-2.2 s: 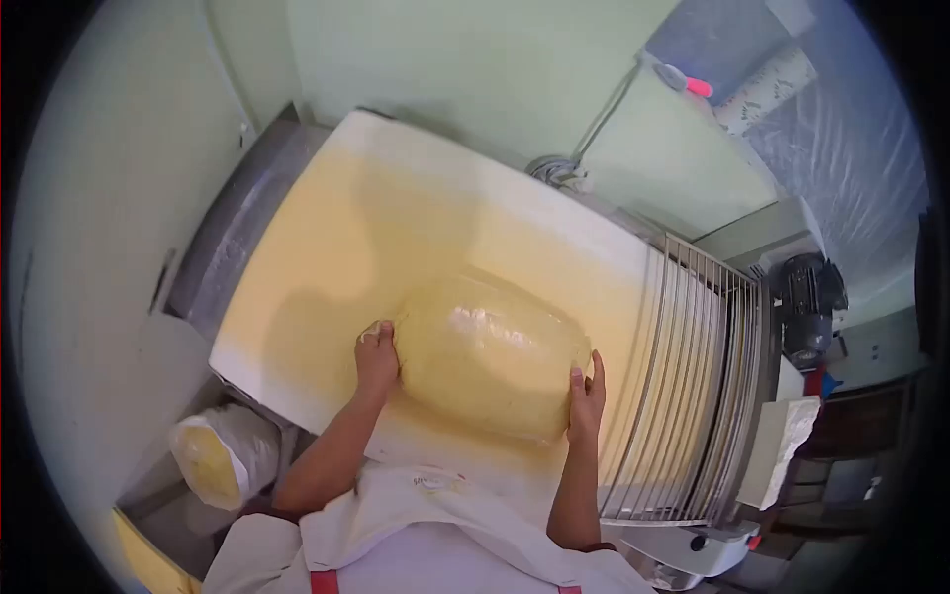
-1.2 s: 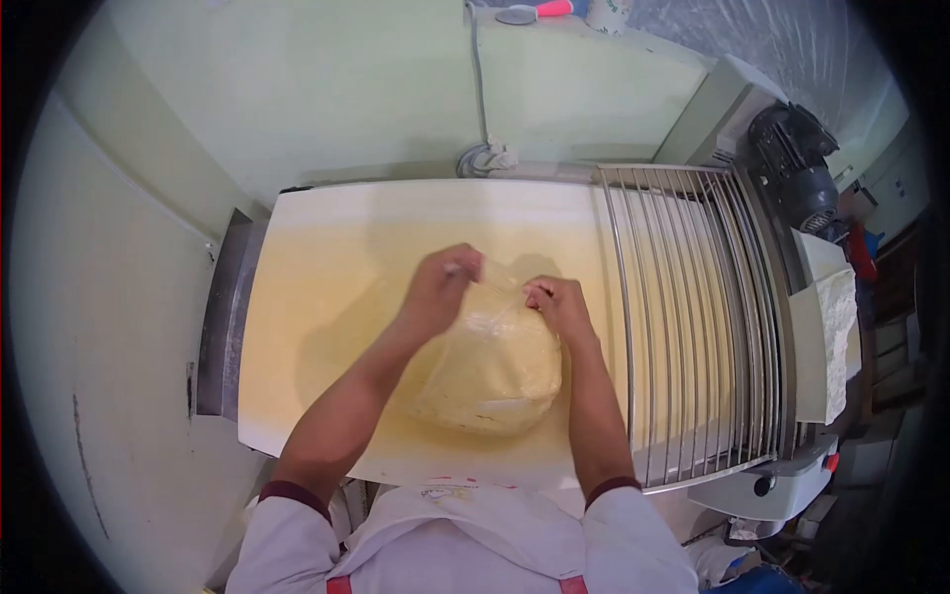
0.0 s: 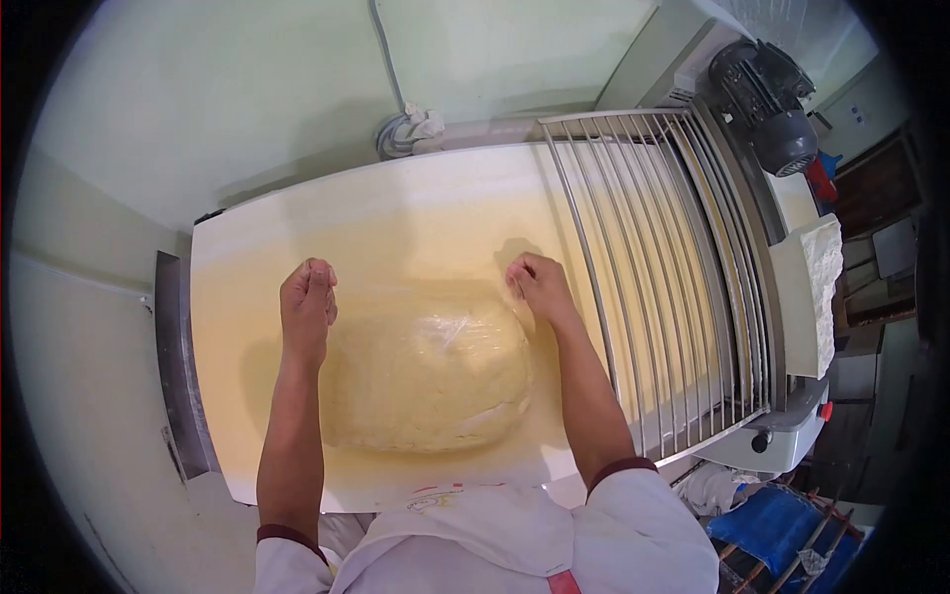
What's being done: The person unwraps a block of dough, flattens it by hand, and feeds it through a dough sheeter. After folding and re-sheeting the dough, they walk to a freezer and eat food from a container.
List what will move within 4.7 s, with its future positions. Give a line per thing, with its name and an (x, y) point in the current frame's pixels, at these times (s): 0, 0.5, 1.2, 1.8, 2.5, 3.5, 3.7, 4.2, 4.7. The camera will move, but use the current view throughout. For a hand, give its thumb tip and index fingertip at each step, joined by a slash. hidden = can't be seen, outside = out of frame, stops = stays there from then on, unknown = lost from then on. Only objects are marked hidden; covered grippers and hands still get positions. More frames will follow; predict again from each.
block of yellow dough: (426, 371) (426, 371) (426, 371) (426, 371) (410, 364) (382, 384) (399, 372) (394, 370) (402, 380)
clear plastic wrap: (430, 324) (293, 348) (327, 368) (311, 367) (278, 383) stops
left hand: (317, 257)/(328, 283) (187, 419)/(185, 422) (216, 429)/(205, 425) (217, 434)/(207, 427) (478, 428)/(485, 403) (294, 397)/(283, 376) (317, 360)/(310, 341) (326, 431)/(321, 416) (344, 432)/(336, 411)
right hand: (510, 270)/(510, 276) (274, 232)/(274, 220) (503, 411)/(514, 410) (608, 388)/(615, 390) (492, 421)/(495, 399) (404, 436)/(402, 419) (428, 419)/(426, 405) (351, 444)/(337, 427) (444, 424)/(456, 389)

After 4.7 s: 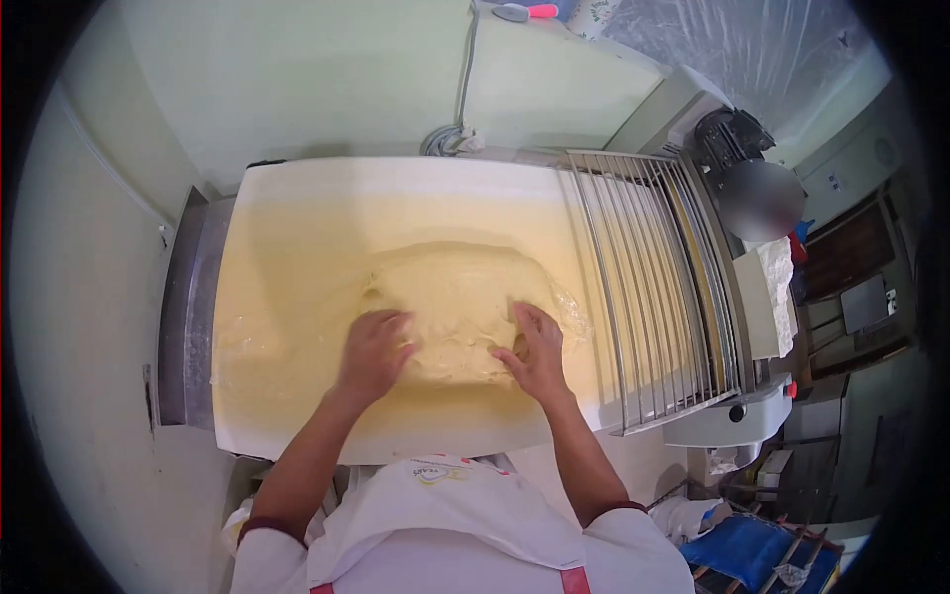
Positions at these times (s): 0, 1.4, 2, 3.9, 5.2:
clear plastic wrap: (289, 339) (289, 339) (289, 339) (335, 358) (284, 247)
left hand: (409, 345)/(410, 321) (439, 343)/(428, 302) (462, 323)/(461, 281) (310, 377)/(327, 375) (261, 180)/(264, 205)
right hand: (498, 346)/(514, 313) (497, 335)/(507, 294) (497, 334)/(512, 280) (606, 363)/(606, 351) (608, 285)/(582, 271)

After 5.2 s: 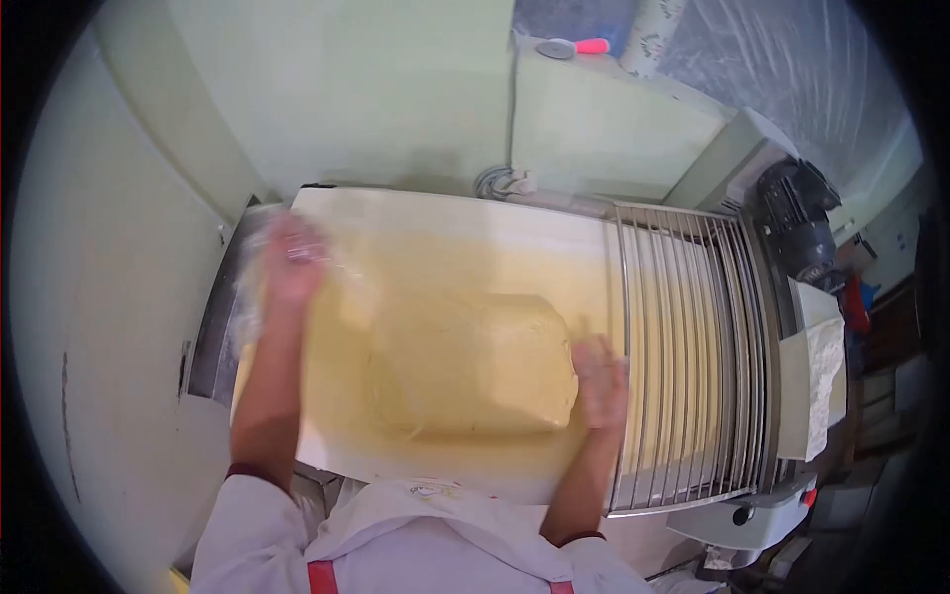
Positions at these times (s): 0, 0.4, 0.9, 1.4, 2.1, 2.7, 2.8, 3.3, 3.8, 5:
block of yellow dough: (475, 364) (461, 366) (461, 366) (461, 366) (475, 367) (488, 370) (489, 370) (486, 369) (497, 365) (509, 369)
clear plastic wrap: (304, 275) (186, 457) (212, 526) (195, 518) hidden hidden hidden hidden hidden hidden
left hand: (277, 218)/(277, 242) (116, 472)/(128, 487) (236, 542)/(220, 534) (266, 455)/(262, 439) (373, 363)/(369, 353) (447, 324)/(437, 292) (448, 327)/(441, 294) (479, 338)/(477, 299) (498, 346)/(489, 301) (492, 361)/(490, 315)
right hand: (623, 360)/(601, 339) (333, 429)/(325, 404) (229, 530)/(224, 519) (415, 450)/(414, 434) (574, 352)/(578, 336) (565, 344)/(582, 337) (571, 361)/(590, 355) (544, 364)/(551, 347) (582, 361)/(583, 354) (544, 349)/(566, 314)

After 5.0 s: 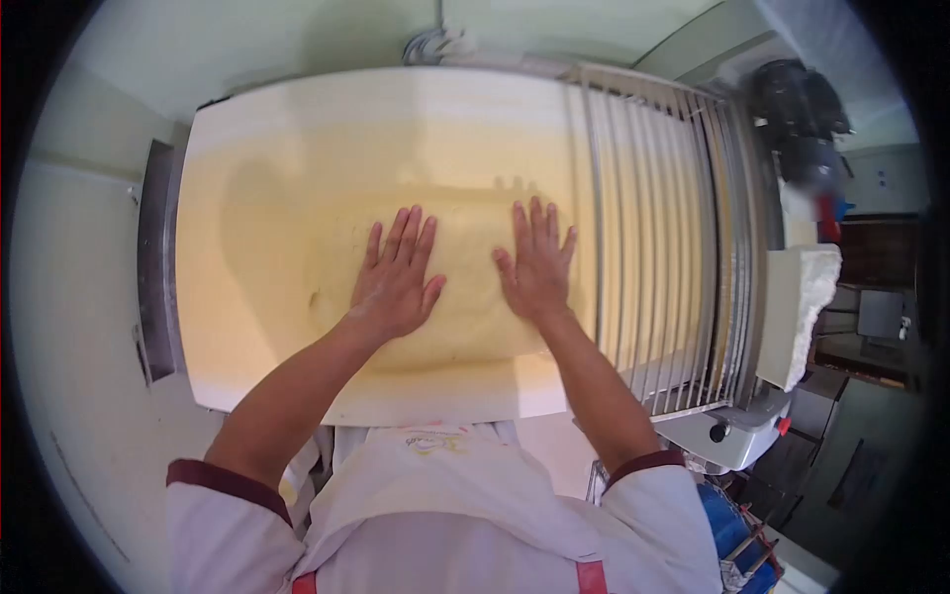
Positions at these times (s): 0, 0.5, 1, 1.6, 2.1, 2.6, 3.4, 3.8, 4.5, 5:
block of yellow dough: (457, 282) (483, 296) (514, 289) (446, 281) (418, 292) (417, 283) (405, 281) (402, 288) (361, 277) (361, 283)
left hand: (434, 277)/(425, 219) (529, 266)/(547, 245) (564, 252)/(571, 247) (315, 240)/(314, 233) (342, 330)/(333, 315) (333, 333)/(313, 313) (407, 297)/(406, 265) (350, 305)/(345, 280) (342, 235)/(335, 191) (337, 279)/(327, 225)
right hand: (498, 251)/(523, 205) (565, 321)/(579, 304) (573, 297)/(582, 287) (549, 328)/(558, 324) (544, 320)/(547, 309) (538, 314)/(558, 302) (440, 289)/(440, 268) (500, 291)/(504, 272) (301, 271)/(288, 216) (294, 297)/(295, 237)

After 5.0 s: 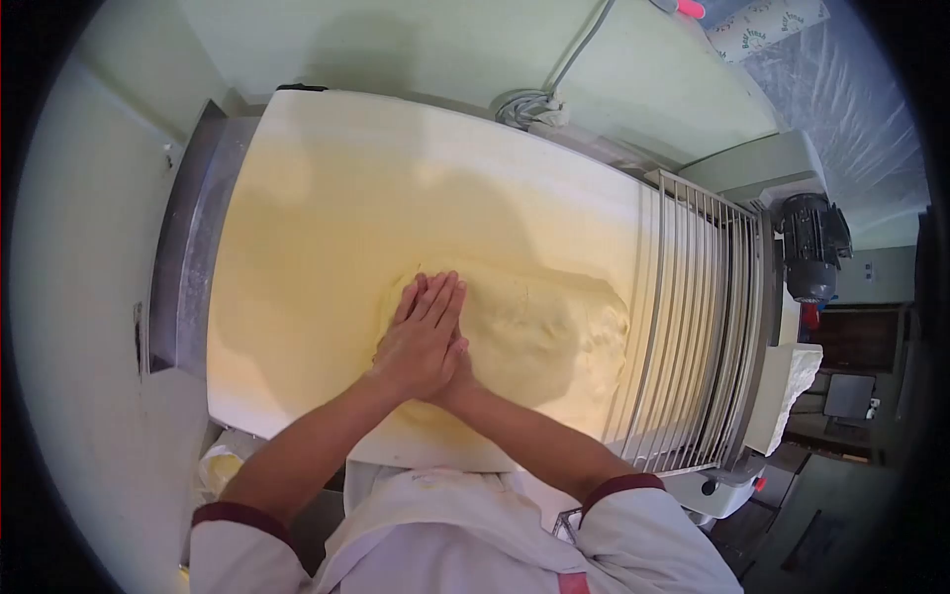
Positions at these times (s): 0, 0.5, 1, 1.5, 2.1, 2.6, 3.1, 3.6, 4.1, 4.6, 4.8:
block of yellow dough: (505, 349) (516, 344) (532, 348) (548, 338) (543, 358) (548, 351) (547, 365) (521, 368) (520, 341) (571, 377) (589, 370)
left hand: (457, 335)/(458, 279) (536, 294)/(537, 241) (528, 350)/(522, 291) (610, 310)/(609, 259) (597, 372)/(600, 321) (644, 337)/(647, 294) (558, 390)/(559, 345) (493, 376)/(495, 347) (399, 298)/(381, 282) (619, 357)/(624, 325) (641, 339)/(641, 306)
right hand: (393, 341)/(411, 280) (451, 330)/(478, 269) (455, 367)/(480, 306) unknown

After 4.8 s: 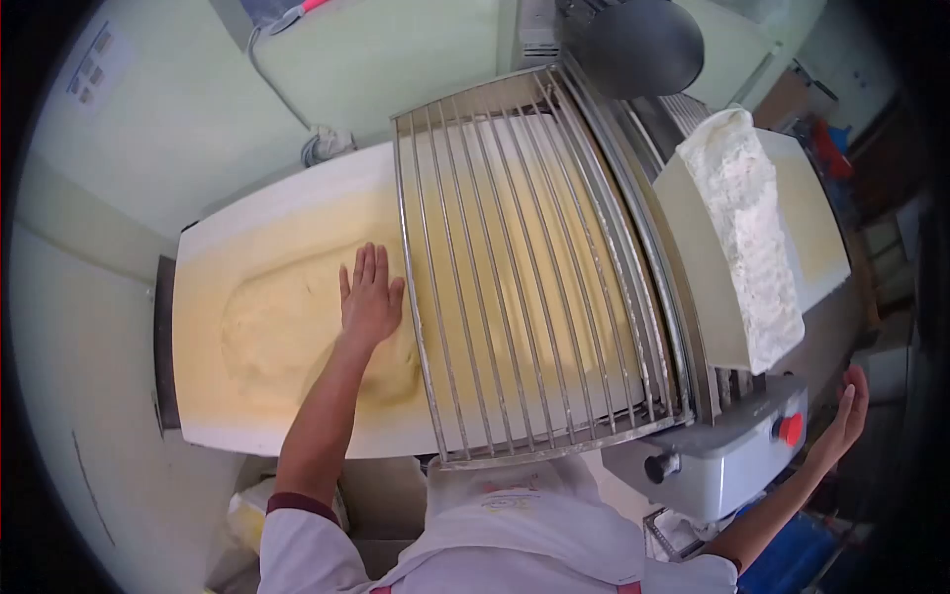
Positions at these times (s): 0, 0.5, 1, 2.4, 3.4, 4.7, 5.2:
block of yellow dough: (315, 327) (895, 348) (895, 348) (895, 348) (895, 348) (895, 348) hidden
gray sheeter adjustment lever: (708, 499) (708, 499) (708, 499) (729, 495) (742, 502) (739, 542) (737, 550)
left hand: (399, 279)/(377, 246) (365, 458)/(330, 445) (693, 530)/(680, 520) (716, 510)/(709, 491) (724, 497)/(714, 484) (713, 508)/(686, 517) (615, 576)/(603, 574)
right hand: (851, 387)/(853, 368) (812, 363)/(791, 379) (796, 347)/(771, 344) (810, 454)/(819, 447) (699, 518)/(675, 504) (661, 508)/(651, 476) (775, 528)/(773, 521)

